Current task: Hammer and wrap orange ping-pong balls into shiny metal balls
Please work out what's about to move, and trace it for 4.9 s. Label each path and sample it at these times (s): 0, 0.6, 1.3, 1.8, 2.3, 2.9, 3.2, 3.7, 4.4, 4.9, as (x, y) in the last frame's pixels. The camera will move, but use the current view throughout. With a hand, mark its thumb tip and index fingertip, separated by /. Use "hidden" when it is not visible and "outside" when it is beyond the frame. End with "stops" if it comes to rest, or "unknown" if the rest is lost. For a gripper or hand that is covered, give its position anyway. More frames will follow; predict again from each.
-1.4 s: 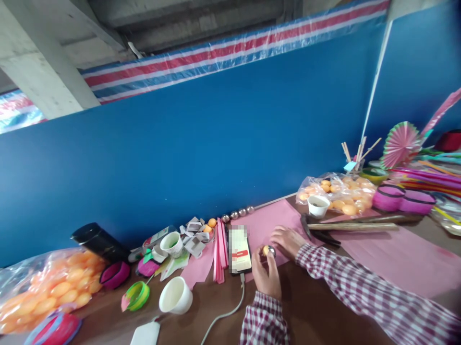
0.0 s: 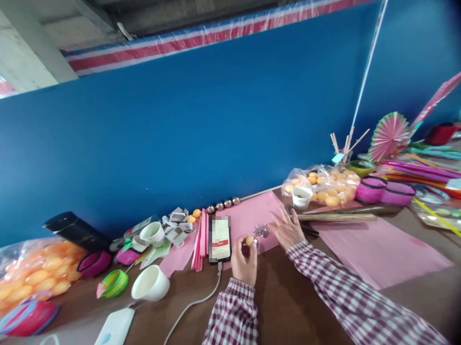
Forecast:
right hand: (272, 226)/(269, 228) (258, 247)/(254, 231) (258, 249)/(252, 233) (258, 249)/(251, 234) (273, 224)/(268, 224) (271, 225)/(270, 228) (272, 226)/(270, 229) (274, 225)/(270, 227) (261, 240)/(261, 242) (260, 240)/(258, 241)

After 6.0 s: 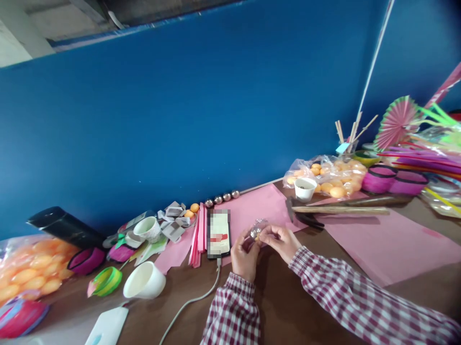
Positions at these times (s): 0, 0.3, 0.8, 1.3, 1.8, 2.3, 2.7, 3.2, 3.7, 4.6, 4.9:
right hand: (260, 235)/(261, 239) (260, 235)/(260, 239) (260, 236)/(260, 239) (260, 236)/(260, 239) (260, 237)/(261, 240) (260, 237)/(262, 239) (260, 237)/(261, 239) (260, 236)/(261, 240) (260, 237)/(262, 241) (260, 238)/(258, 227) (261, 237)/(257, 227)

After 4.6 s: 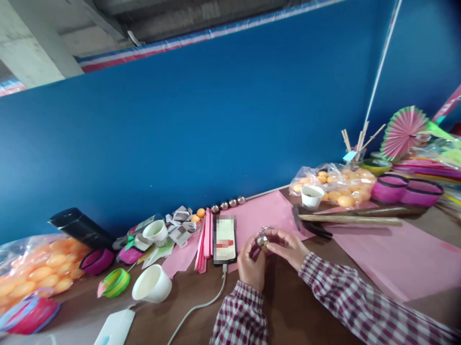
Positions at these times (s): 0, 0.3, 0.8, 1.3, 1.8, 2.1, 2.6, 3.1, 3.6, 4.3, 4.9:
left hand: (266, 249)/(260, 233) (267, 249)/(260, 233) (267, 249)/(261, 233) (267, 249)/(262, 232) (269, 250)/(262, 233) (268, 246)/(261, 233) (259, 243)/(258, 236) (260, 241)/(259, 237) (255, 241)/(259, 239) (259, 243)/(262, 239) (264, 245)/(256, 232)
right hand: (267, 245)/(264, 234) (267, 244)/(263, 234) (267, 243)/(263, 234) (267, 243)/(263, 235) (267, 243)/(265, 235) (267, 242)/(263, 234) (265, 250)/(261, 235) (266, 251)/(260, 232) (267, 249)/(261, 231) (266, 249)/(260, 233) (338, 223)/(323, 212)

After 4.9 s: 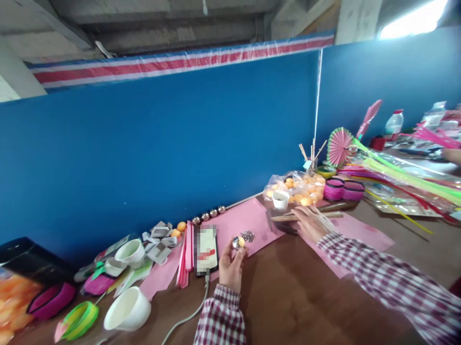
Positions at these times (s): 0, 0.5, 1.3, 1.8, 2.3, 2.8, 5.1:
claw hammer with light wooden handle: (304, 217) (306, 224) (288, 243) (286, 245) (287, 245) (286, 245) hidden
right hand: (300, 220)/(289, 213) (301, 225)/(294, 222) (290, 251)/(275, 241) (291, 250)/(276, 238) (290, 249)/(275, 236) (287, 248)/(274, 236) unknown

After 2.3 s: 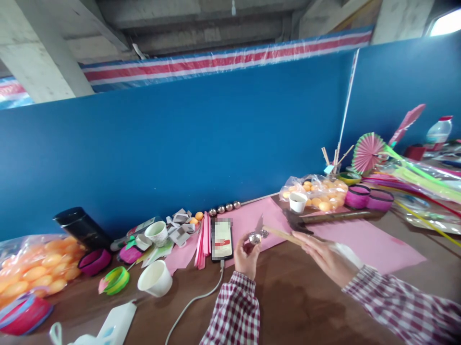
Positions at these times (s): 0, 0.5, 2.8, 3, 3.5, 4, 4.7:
orange ping-pong ball partly covered with silver tacks: (255, 239) (255, 240) (250, 238) (246, 236) (246, 235) (248, 237) (250, 238)
claw hammer with light wooden handle: (303, 242) (302, 243) hidden (342, 231) stops
left hand: (261, 244)/(252, 232) (261, 244)/(252, 232) (254, 239)/(248, 232) (246, 235)/(246, 234) (244, 236)/(241, 234) (244, 237)/(242, 232) (247, 237)/(245, 230)

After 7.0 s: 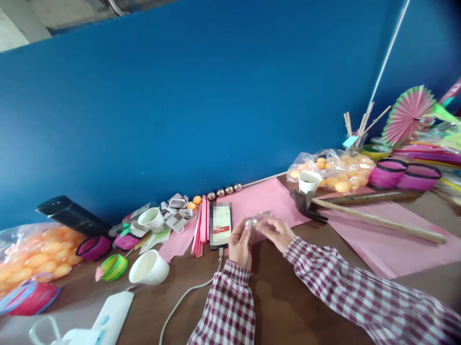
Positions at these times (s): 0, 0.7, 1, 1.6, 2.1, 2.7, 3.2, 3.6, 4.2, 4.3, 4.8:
left hand: (250, 226)/(246, 215) (249, 226)/(246, 215) (248, 225)/(245, 215) (249, 226)/(245, 215) (249, 226)/(245, 215) (250, 226)/(247, 216) (251, 226)/(248, 217) (252, 226)/(250, 217) (250, 225)/(254, 223) stops
right hand: (257, 227)/(257, 229) (256, 228)/(256, 231) (256, 229)/(256, 231) (256, 229)/(256, 231) (256, 228)/(258, 227) (256, 228)/(253, 218) (256, 227)/(254, 218) (257, 231)/(252, 219) (258, 231)/(252, 218) (257, 229)/(253, 216) (256, 235)/(250, 220)

